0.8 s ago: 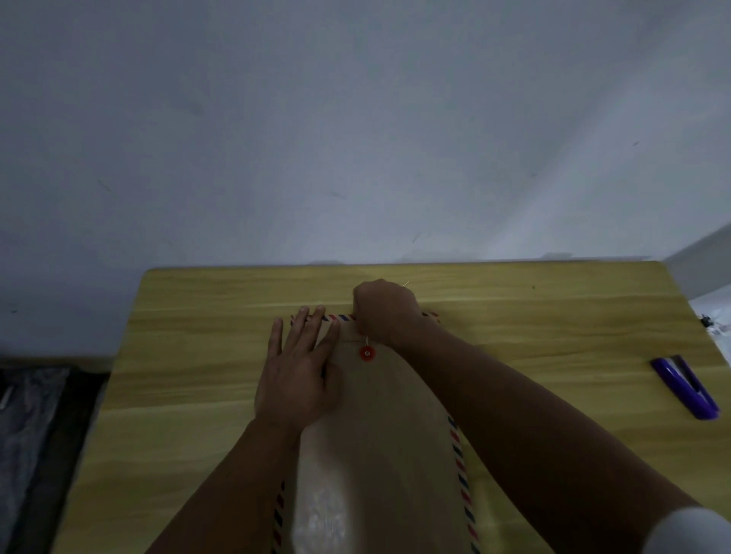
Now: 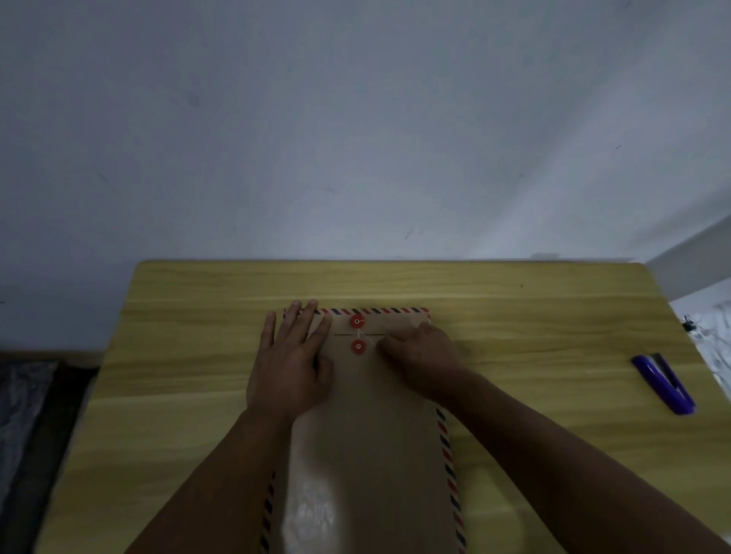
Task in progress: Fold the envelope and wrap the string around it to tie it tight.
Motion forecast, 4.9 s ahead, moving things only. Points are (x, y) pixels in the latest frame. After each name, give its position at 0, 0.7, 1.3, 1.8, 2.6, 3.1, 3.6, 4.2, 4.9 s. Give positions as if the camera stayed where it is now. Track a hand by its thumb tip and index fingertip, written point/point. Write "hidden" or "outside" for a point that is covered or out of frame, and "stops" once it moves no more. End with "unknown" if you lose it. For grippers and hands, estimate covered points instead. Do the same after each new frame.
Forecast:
brown string-tie envelope with striped border: (361, 427) (361, 427) (361, 427) (361, 427) (361, 427) (361, 427) (361, 427) (403, 453) (437, 410)
left hand: (321, 358)/(325, 318) (318, 357)/(326, 318) (320, 358)/(326, 318) (320, 359)/(326, 315) (320, 356)/(325, 319) (320, 358)/(325, 319) (328, 359)/(327, 325) (496, 513)/(480, 412) (385, 407)/(383, 375)
right hand: (382, 355)/(381, 348) (336, 350)/(339, 348) (378, 310)/(380, 311) (339, 311)/(346, 310) (374, 365)/(371, 367) (358, 380)/(355, 380) (426, 392)/(448, 364) (470, 386)/(491, 404) (533, 399)/(542, 354)

